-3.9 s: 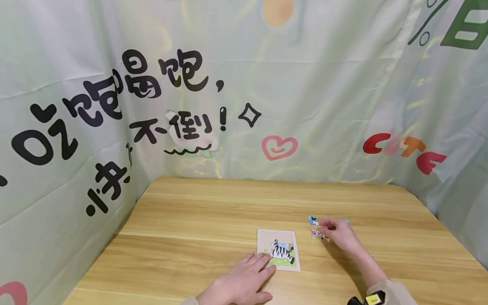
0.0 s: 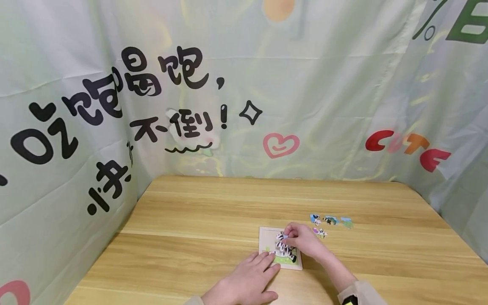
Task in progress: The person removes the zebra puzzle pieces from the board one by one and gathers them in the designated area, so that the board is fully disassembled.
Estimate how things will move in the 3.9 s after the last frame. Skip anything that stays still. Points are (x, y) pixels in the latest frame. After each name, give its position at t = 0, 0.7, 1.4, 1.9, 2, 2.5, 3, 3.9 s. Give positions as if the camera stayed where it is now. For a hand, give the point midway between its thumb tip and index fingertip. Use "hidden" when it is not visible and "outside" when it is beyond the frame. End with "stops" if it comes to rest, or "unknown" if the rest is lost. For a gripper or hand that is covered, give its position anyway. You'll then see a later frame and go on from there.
zebra striped torso puzzle piece: (281, 242) (326, 236) (338, 235) stops
right hand: (288, 241) (335, 236) (345, 235) (343, 233) (343, 233) (341, 234) (323, 230) (297, 251)

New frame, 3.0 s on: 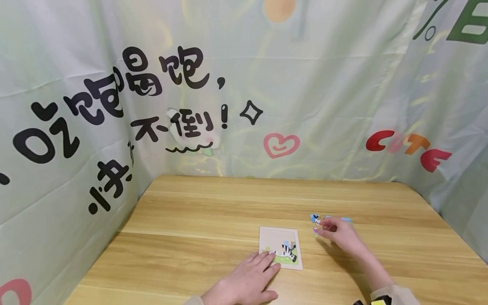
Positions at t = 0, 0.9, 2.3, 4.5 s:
zebra rump and sky puzzle piece: (290, 247) (289, 247) (290, 247) (352, 237)
right hand: (323, 230) (297, 250) (298, 247) (362, 235)

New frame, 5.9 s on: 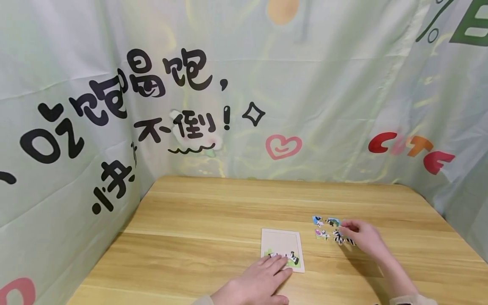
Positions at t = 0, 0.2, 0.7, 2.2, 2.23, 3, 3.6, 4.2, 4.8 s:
zebra front hoof grass corner piece: (271, 252) (271, 252) (271, 252) (274, 254) (274, 255) (274, 254) (291, 245) (323, 246) (326, 251)
left hand: (296, 286) (289, 285) (276, 288) stops
right hand: (345, 230) (333, 228) (304, 236) (281, 258) (281, 258) (281, 254) (299, 246) (330, 248) (333, 251)

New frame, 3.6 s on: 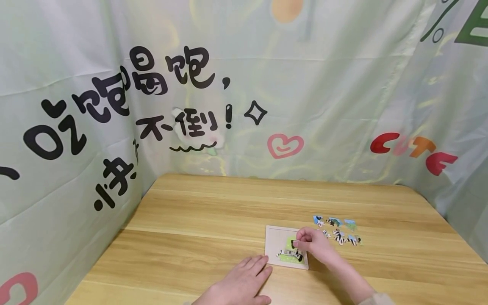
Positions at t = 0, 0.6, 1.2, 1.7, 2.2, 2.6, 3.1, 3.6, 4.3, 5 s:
zebra front hoof grass corner piece: (292, 244) (324, 246) (327, 250) stops
right hand: (299, 245) (330, 248) (333, 250) (331, 254) (321, 247) (299, 251) (294, 258) (294, 260) (295, 258) (299, 255)

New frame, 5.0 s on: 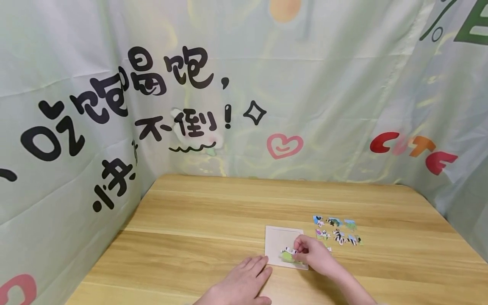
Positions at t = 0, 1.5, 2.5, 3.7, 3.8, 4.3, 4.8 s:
zebra belly grass edge piece: (289, 255) (346, 253) stops
right hand: (299, 256) (354, 252) (352, 253) (306, 257) (305, 258) stops

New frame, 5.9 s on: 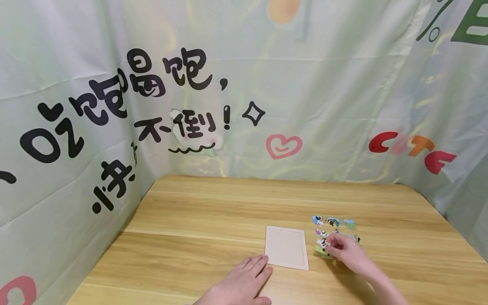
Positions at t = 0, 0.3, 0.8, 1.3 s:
zebra hind hoof grass corner piece: (323, 248) (345, 246) (365, 250) (363, 255)
right hand: (330, 250) (351, 247) (374, 251) (372, 255)

